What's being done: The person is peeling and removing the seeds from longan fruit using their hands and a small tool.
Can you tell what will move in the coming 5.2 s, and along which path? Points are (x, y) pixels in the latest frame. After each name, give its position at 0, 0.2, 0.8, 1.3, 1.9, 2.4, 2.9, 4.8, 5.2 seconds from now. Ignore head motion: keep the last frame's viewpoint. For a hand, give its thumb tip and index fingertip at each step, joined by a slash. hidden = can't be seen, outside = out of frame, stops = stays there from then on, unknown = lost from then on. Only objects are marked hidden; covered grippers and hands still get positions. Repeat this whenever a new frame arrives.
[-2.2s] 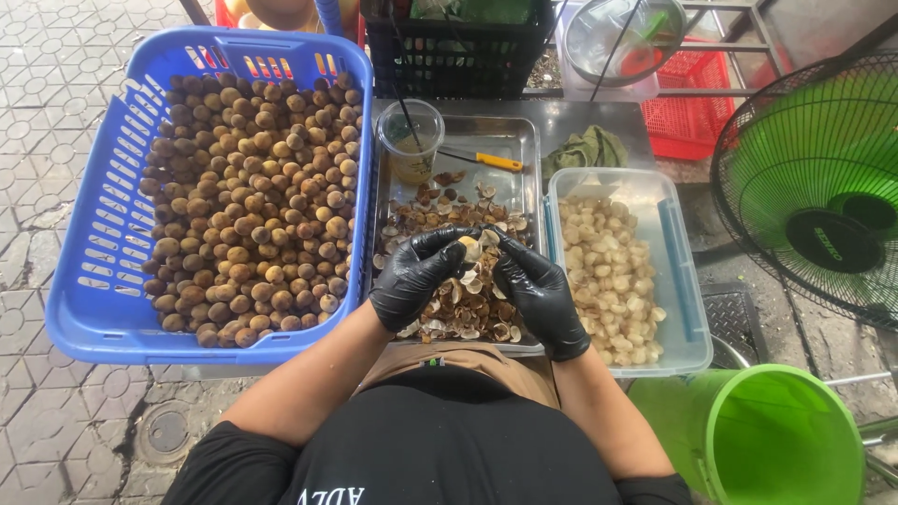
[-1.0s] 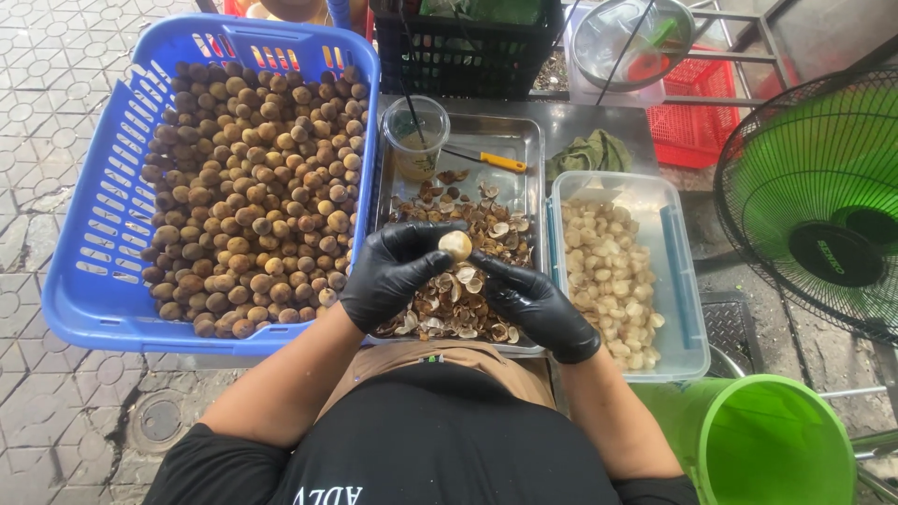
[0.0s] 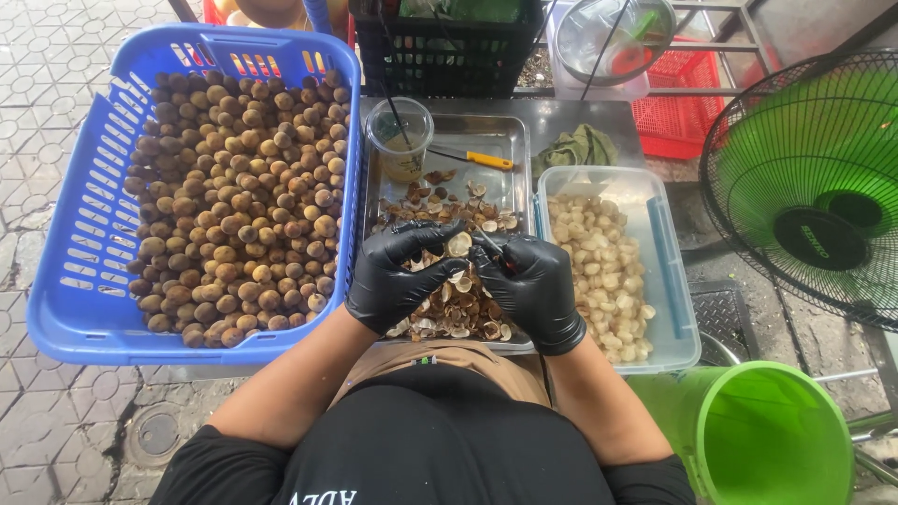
small red-handled knife: (500, 254) (490, 249) (519, 248) (514, 244) (503, 247) (518, 232) (509, 254) (617, 289) (628, 318)
left hand: (460, 265)/(459, 223) (459, 263)/(461, 225) (445, 247)/(455, 220) (444, 247)/(452, 214) (465, 244)/(477, 220) (461, 249)/(475, 226) (463, 256)/(469, 224) (577, 262)/(580, 222) (348, 142)/(350, 120)
right hand: (475, 254)/(477, 237) (470, 259)/(481, 237) (499, 243)/(496, 238) (502, 249)/(499, 222) (480, 242)/(483, 235) (510, 229)/(506, 226) (483, 254)/(484, 239) (596, 270)/(595, 249) (640, 288)/(634, 265)

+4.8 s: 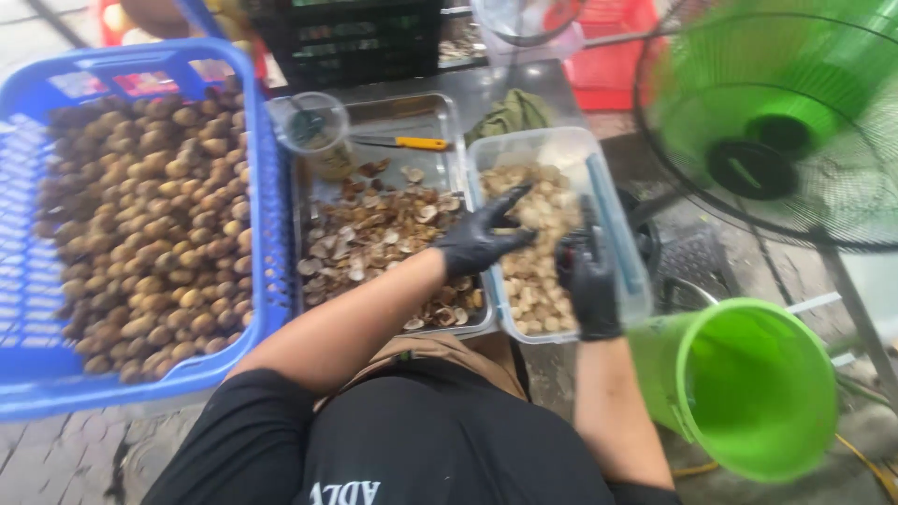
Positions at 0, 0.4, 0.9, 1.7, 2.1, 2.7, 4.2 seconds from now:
small red-handled knife: (575, 252) (594, 279) (582, 274) (478, 279) (418, 289) (382, 264) (408, 274)
longan fruit: hidden hidden hidden hidden (256, 218) (365, 231) (355, 260)
left hand: (525, 233)/(525, 191) (272, 153)/(272, 129) (292, 228)/(297, 199) (282, 246)/(269, 219) (244, 236)/(255, 190) (356, 246)/(364, 219) (353, 278)/(351, 237)
right hand: (551, 237)/(548, 216) (601, 247)/(593, 225) (591, 246)/(575, 228) (478, 257)/(456, 242) (418, 285)/(401, 261) (383, 268)/(364, 226) (410, 288)/(393, 254)

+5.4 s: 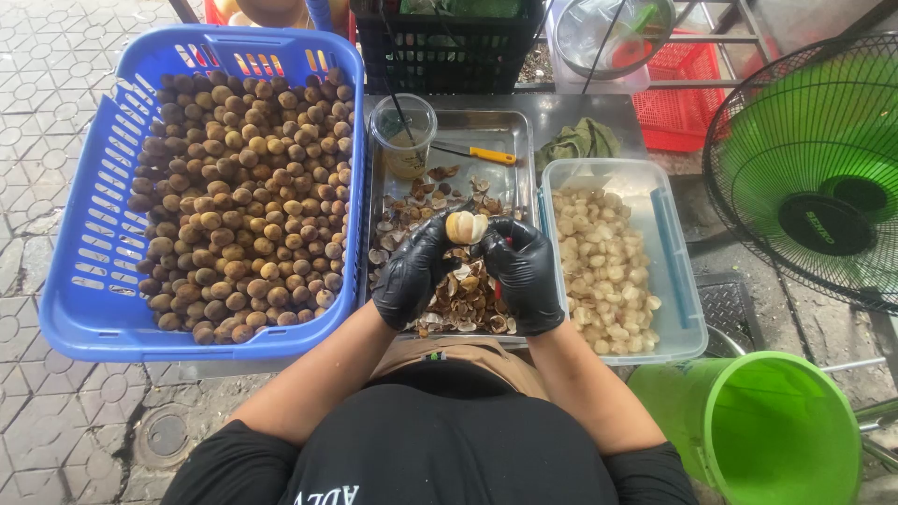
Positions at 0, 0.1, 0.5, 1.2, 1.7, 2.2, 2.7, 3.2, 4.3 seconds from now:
small red-handled knife: (505, 250) (507, 250) (502, 282) (513, 281) (497, 245) (495, 251) (507, 242) (517, 275) (604, 289)
longan fruit: (462, 227) (464, 230) (456, 226) (456, 246) (445, 230) (455, 240) (468, 235) (490, 221) hidden
left hand: (443, 229)/(460, 214) (446, 238)/(461, 218) (449, 229)/(472, 228) (457, 251)/(466, 230) (442, 234)/(445, 215) (452, 244)/(454, 221) (469, 248)/(472, 222) (485, 233)/(495, 212) (564, 218)/(551, 195)
right hand: (485, 239)/(480, 233) (485, 240)/(479, 235) (502, 232)/(493, 227) (522, 243)/(509, 234) (474, 246)/(481, 223) (476, 245)/(479, 236) (505, 237)/(503, 233) (521, 256)/(516, 218) (609, 261)/(617, 236)

